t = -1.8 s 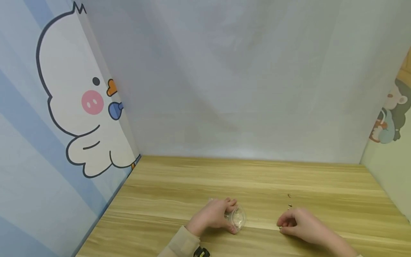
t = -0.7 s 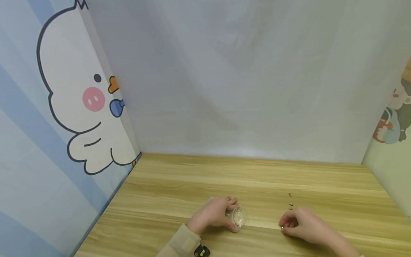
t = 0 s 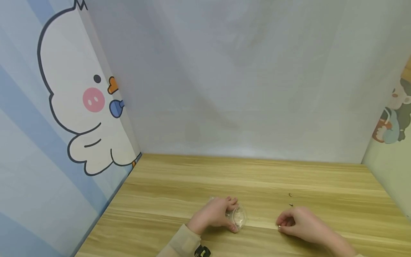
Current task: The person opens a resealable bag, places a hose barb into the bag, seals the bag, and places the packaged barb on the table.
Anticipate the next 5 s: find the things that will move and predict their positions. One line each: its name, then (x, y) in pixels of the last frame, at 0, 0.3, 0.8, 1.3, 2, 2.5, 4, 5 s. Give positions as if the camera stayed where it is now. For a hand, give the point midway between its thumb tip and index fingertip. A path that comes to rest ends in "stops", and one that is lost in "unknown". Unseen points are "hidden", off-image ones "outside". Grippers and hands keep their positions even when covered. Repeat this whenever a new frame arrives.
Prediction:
small metal thumbtack: (279, 226) (273, 224) (257, 220) (242, 217) (239, 218) hidden hidden hidden
right hand: (271, 223) (265, 220) (250, 216) (237, 213) (234, 211) (234, 212) (253, 210) (289, 210)

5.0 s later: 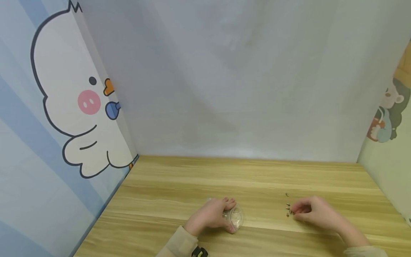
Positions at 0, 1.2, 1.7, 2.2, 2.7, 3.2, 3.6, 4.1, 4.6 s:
small metal thumbtack: (295, 215) (295, 217) (296, 217) (295, 217) (290, 220) (280, 220) (268, 219) (248, 218) (238, 216)
right hand: (286, 210) (288, 212) (288, 214) (288, 215) (283, 216) (274, 216) (262, 215) (242, 215) (233, 212)

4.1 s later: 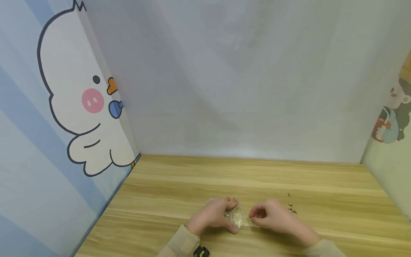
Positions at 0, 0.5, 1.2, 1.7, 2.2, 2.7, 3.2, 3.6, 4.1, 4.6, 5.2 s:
small metal thumbtack: (250, 218) (240, 216) hidden hidden hidden hidden hidden hidden hidden hidden hidden
right hand: (245, 215) (236, 212) (236, 208) (239, 207) (245, 205) (266, 201) (284, 202) (288, 207) stops

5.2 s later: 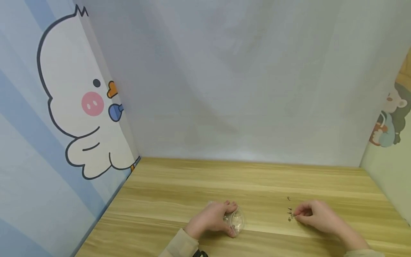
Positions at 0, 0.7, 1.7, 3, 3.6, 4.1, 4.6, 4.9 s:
small metal thumbtack: (294, 216) (294, 216) (287, 217) (249, 221) (242, 223) (239, 222) (236, 221) hidden
right hand: (287, 212) (287, 212) (280, 212) (244, 216) (239, 218) (236, 217) (232, 216) (232, 215)

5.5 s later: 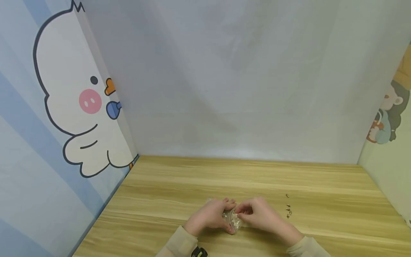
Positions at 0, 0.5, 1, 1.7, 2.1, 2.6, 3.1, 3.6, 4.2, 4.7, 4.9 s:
right hand: (233, 210) (233, 209) (234, 209) (242, 207) (256, 205) (270, 201) (276, 197) (282, 202) (282, 209) stops

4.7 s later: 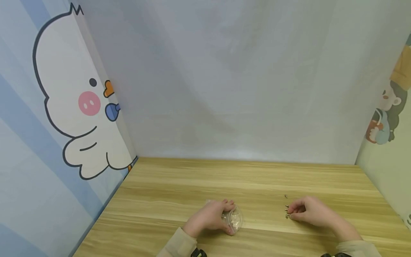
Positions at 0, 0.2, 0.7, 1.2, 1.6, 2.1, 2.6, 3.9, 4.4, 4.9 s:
small metal thumbtack: (289, 215) (288, 215) (289, 215) (289, 215) (283, 213) (260, 216) (242, 217) hidden hidden hidden
right hand: (282, 211) (282, 211) (283, 211) (282, 211) (276, 209) (255, 213) (238, 214) (235, 210) (239, 209) (260, 209)

